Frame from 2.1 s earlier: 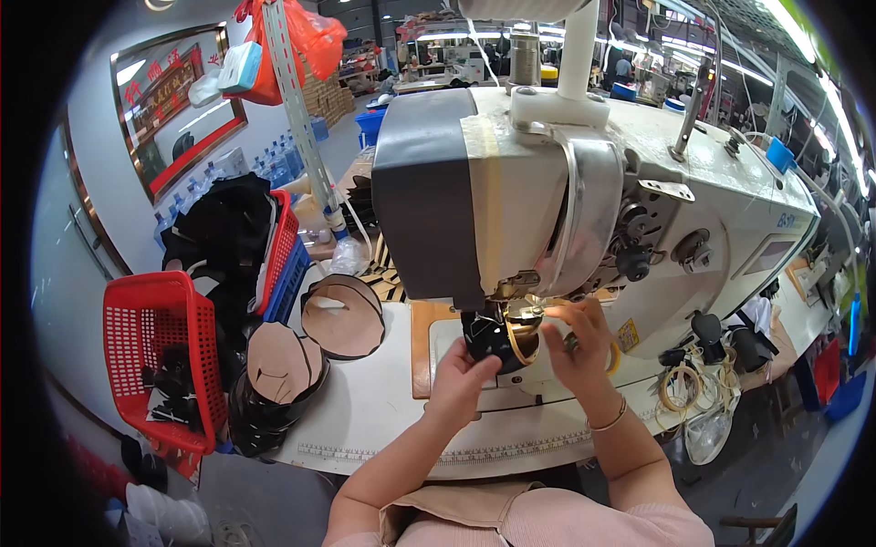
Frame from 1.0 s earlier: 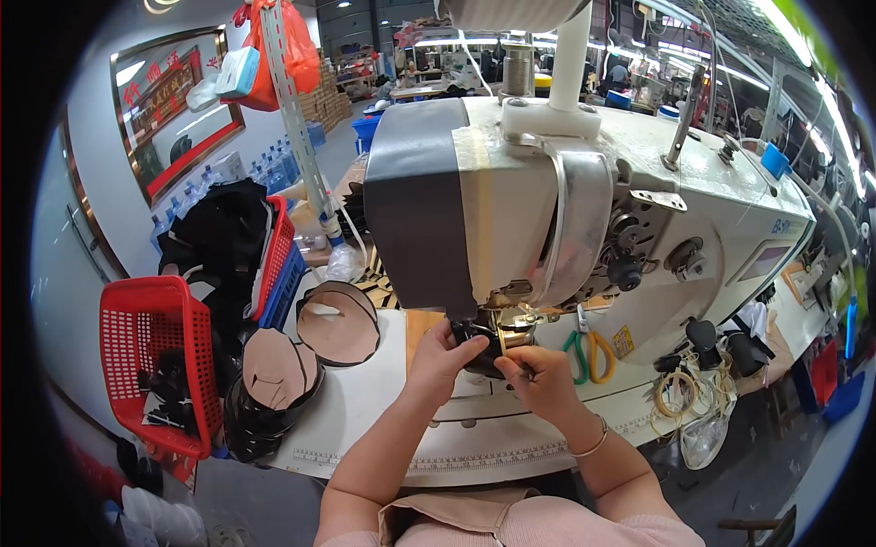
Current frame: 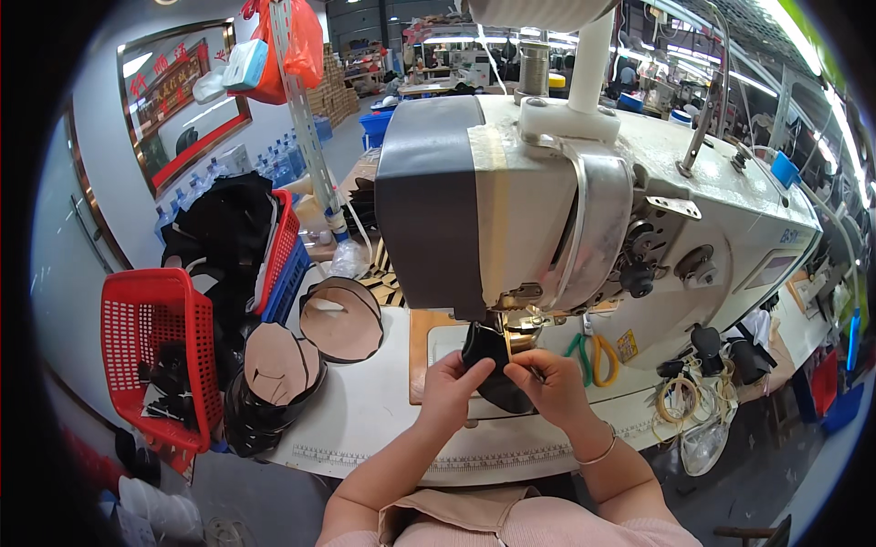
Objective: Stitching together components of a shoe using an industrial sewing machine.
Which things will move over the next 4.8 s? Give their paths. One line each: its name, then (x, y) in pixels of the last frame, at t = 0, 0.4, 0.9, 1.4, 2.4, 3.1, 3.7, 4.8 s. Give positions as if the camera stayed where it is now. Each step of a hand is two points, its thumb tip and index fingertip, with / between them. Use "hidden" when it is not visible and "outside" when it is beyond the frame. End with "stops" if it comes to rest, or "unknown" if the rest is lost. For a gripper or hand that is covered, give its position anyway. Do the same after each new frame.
black patent shoe upper with tan lining: (495, 366) (495, 369) (498, 373) (518, 384) (517, 369) (504, 368) (482, 362) (507, 360)
small green thread snips: (538, 376) (538, 383) (544, 374) (567, 360) (573, 332) (531, 358) (509, 374) hidden
left hand: (487, 360)/(486, 356) (483, 331)/(480, 332) (499, 374)/(492, 364) (502, 388)/(492, 381) (494, 345)/(484, 332) (490, 331)/(485, 316) (479, 358)/(483, 333) (483, 360)/(495, 341)
right hand: (507, 372)/(511, 366) (512, 374)/(519, 366) (522, 370)/(524, 360) (542, 370)/(550, 367) (546, 331)/(555, 322) (524, 345)/(522, 325) (509, 356)/(520, 335) (548, 360)/(530, 332)

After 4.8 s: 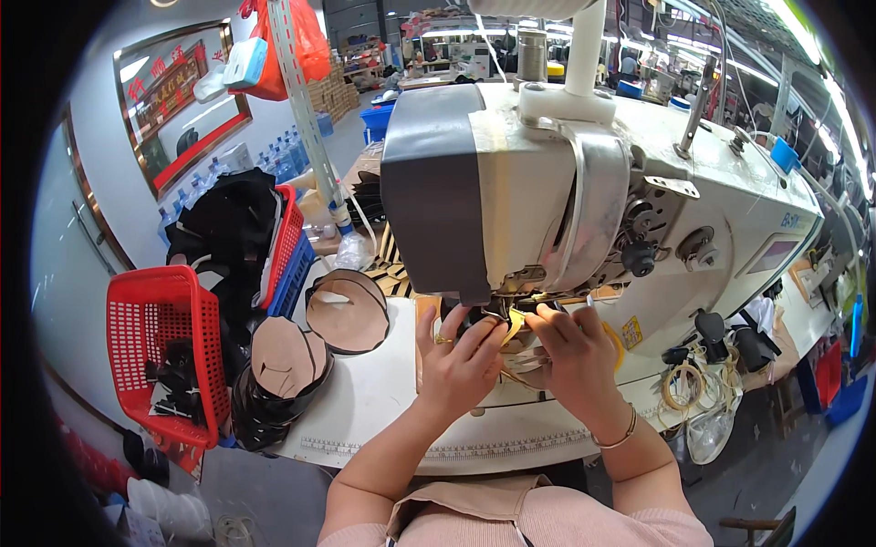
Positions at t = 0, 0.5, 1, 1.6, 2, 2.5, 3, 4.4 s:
black patent shoe upper with tan lining: (512, 347) (517, 348) (517, 347) (507, 342) (491, 342) (476, 344) (471, 340) (487, 338)
small green thread snips: hidden (563, 350) (566, 347) (574, 318) (574, 339) (532, 370) (523, 373) (583, 333)
left hand: (488, 348)/(500, 329) (485, 339)/(496, 325) (484, 333)/(492, 327) (471, 319)/(467, 300) (463, 319)/(465, 302) (466, 338)/(470, 316) (472, 340)/(470, 324) (464, 346)/(462, 323)
right hand: (552, 347)/(534, 319) (555, 347)/(568, 303) (548, 348)/(568, 327) (557, 323)/(569, 306) (552, 334)/(572, 313) (516, 356)/(523, 335) (505, 361)/(516, 332) (568, 323)/(567, 310)

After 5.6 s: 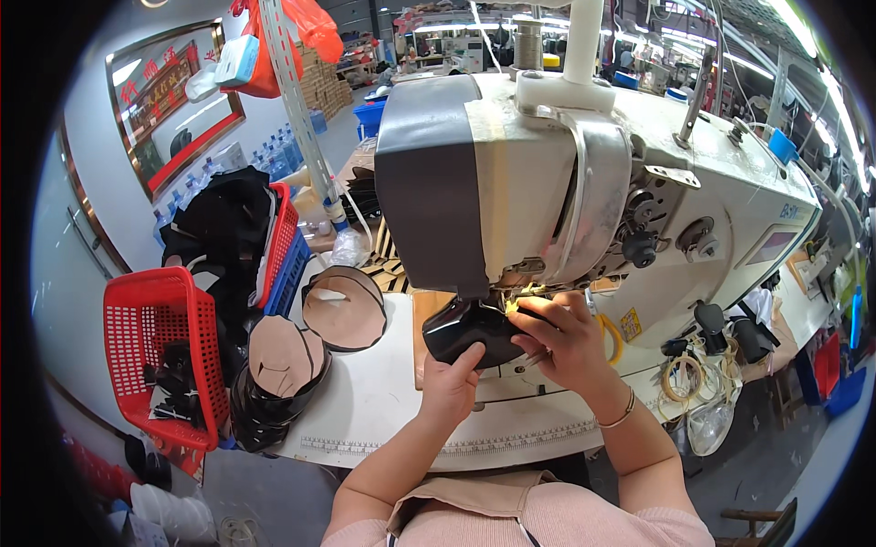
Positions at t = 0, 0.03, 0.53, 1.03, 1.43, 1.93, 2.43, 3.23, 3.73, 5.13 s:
black patent shoe upper with tan lining: (474, 334) (474, 333) (484, 339) (481, 339) (475, 331) (471, 334) (478, 338) (485, 336) (484, 332) (503, 337)
small green thread snips: (535, 356) (535, 355) (543, 343) (549, 339) (543, 343) (538, 345) (550, 338) (557, 326) hidden (535, 363)
left hand: (479, 347)/(467, 315) (481, 348)/(467, 316) (496, 354)/(480, 324) (479, 349)/(473, 318) (471, 342)/(463, 311) (475, 348)/(458, 317) (479, 349)/(461, 321) (489, 351)/(470, 323) (484, 341)/(471, 315) (488, 314)/(472, 289)
right hand: (520, 336)/(518, 316) (521, 336)/(519, 316) (523, 341)/(523, 309) (526, 344)/(525, 309) (517, 357)/(519, 302) (516, 365)/(510, 310) (542, 342)/(518, 307) (551, 314)/(520, 300) (551, 317)/(525, 298) (540, 353)/(534, 329)

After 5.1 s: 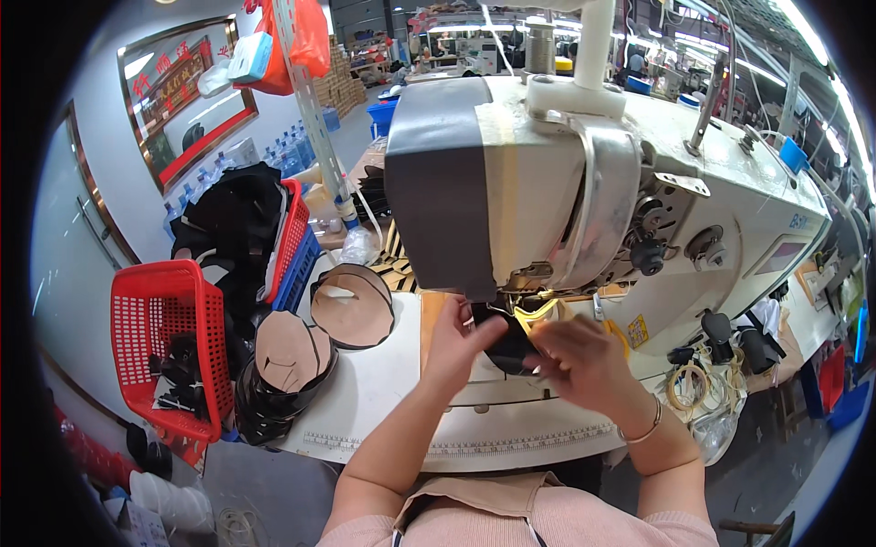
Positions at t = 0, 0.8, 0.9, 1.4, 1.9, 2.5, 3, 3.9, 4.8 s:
black patent shoe upper with tan lining: (512, 339) (526, 339) (524, 339) (515, 341) (513, 339) (509, 340) (510, 340) (508, 336) (579, 441)
small green thread snips: (543, 366) (592, 335) (598, 327) (557, 378) hidden hidden hidden (543, 359) hidden
left hand: (498, 315)/(483, 289) (498, 315)/(489, 296) (500, 325)/(489, 307) (505, 342)/(487, 316) (502, 339)/(488, 314) (504, 353)/(491, 325) (504, 345)/(491, 321) (494, 312)/(484, 296) (582, 425)/(582, 412)
right hand: (548, 357)/(543, 333) (579, 322)/(578, 303) (584, 312)/(592, 296) (530, 372)/(545, 365) (542, 352)/(557, 332) (532, 347)/(540, 330) (533, 369)/(545, 357) (517, 357)/(530, 351) (654, 318)/(650, 317)

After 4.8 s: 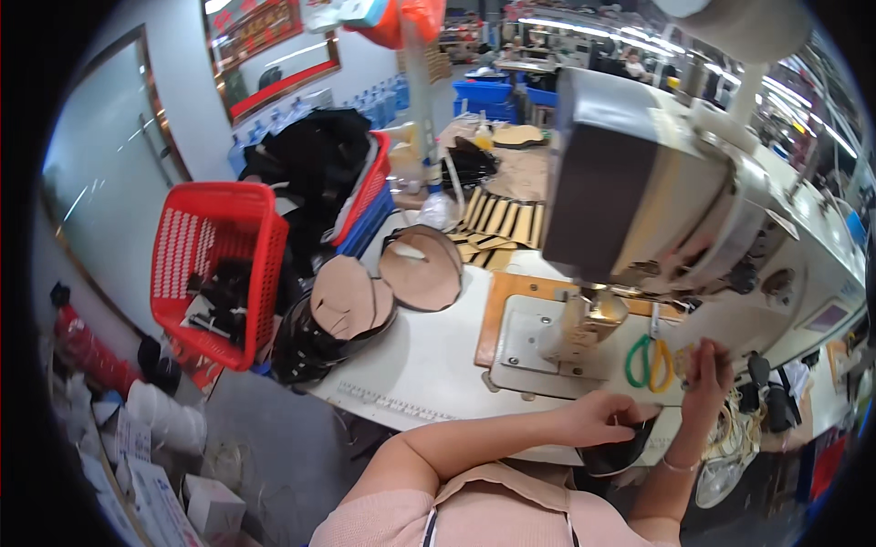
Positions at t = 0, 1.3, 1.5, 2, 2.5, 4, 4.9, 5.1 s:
black patent shoe upper with tan lining: (420, 268) (485, 243) (491, 248) (472, 240) (444, 219) (583, 346) stops
small green thread snips: hidden (591, 425) (591, 425) (589, 423) (585, 425) hidden (637, 328) (622, 339)
left hand: (624, 431)/(626, 419) (464, 215)/(462, 217) (508, 240)/(505, 222) (470, 236)/(474, 239) (444, 215)/(443, 215) (579, 311)/(577, 308) (565, 291)/(559, 288) (563, 291)/(559, 288)
right hand: (708, 347)/(705, 345) (592, 427)/(588, 416) (591, 426)/(590, 413) (586, 420)/(586, 412) (585, 422)/(586, 416) (623, 287)/(620, 288) (631, 318)/(635, 307) (616, 321)/(621, 302)

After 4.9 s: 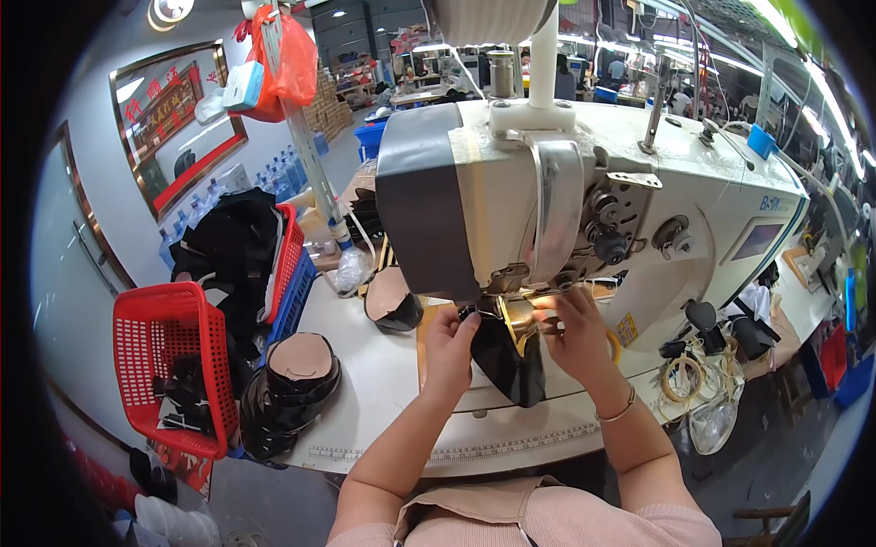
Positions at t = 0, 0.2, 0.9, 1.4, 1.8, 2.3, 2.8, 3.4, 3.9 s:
small green thread snips: (554, 325) (540, 341) (529, 346) (529, 344) (550, 335) hidden hidden hidden hidden
left hand: (475, 313)/(469, 312) (473, 314)/(469, 312) (477, 318)/(470, 315) (478, 316)/(470, 313) (481, 325)/(472, 316) (503, 366)/(503, 350) (505, 372)/(506, 361) (498, 338)/(499, 331) (496, 329)/(493, 322)
right hand: (545, 318)/(545, 307) (529, 326)/(526, 308) (521, 332)/(514, 309) (522, 332)/(515, 309) (547, 317)/(543, 302) (533, 345)/(542, 344) (540, 355)/(550, 352) (536, 324)/(549, 330) (535, 324)/(545, 324)

